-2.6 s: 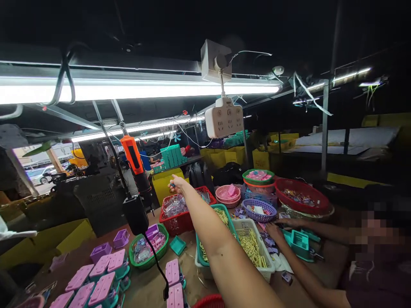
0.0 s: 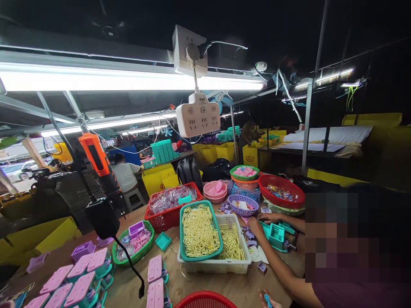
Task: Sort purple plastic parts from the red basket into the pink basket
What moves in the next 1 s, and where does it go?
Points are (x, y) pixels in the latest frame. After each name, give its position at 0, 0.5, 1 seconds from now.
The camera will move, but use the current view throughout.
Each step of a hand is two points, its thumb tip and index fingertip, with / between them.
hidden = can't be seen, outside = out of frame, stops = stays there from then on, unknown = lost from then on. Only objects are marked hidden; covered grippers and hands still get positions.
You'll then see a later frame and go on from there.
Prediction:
red basket of blue and purple plastic parts: (205, 302) (205, 302) outside
right hand: (272, 300)/(272, 284) (265, 292)/(262, 288) (260, 287)/(259, 289)

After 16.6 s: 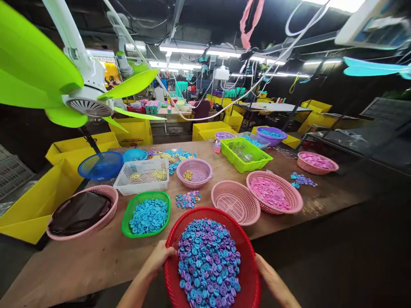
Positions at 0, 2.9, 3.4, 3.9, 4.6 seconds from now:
red basket of blue and purple plastic parts: (211, 261) hidden outside hidden hidden
lilac-pink round plastic basket: (195, 173) (151, 139) (86, 190) outside outside
right hand: (260, 256)/(251, 255) (154, 148)/(157, 150) unknown

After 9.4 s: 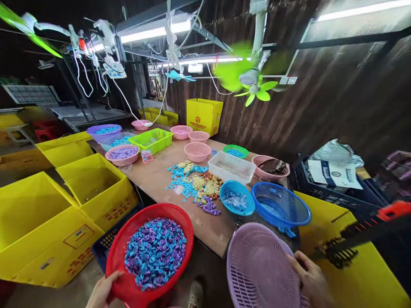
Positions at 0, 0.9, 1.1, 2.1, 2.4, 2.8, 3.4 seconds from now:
red basket of blue and purple plastic parts: (151, 252) (173, 181) (168, 183) (178, 193) (180, 205) stops
lilac-pink round plastic basket: (265, 274) (219, 155) (208, 156) (172, 168) stops
left hand: (125, 269)/(122, 270) (161, 172)/(163, 173) (157, 170)/(159, 170) (161, 197)/(162, 197) (165, 195)/(168, 195) (170, 192)/(172, 195) (171, 190)/(174, 186)
right hand: (285, 253)/(293, 263) (235, 168)/(237, 172) (221, 165)/(223, 170) (196, 180)/(198, 182) (199, 192)/(202, 193) (205, 202)/(209, 199) (189, 199)/(190, 195)

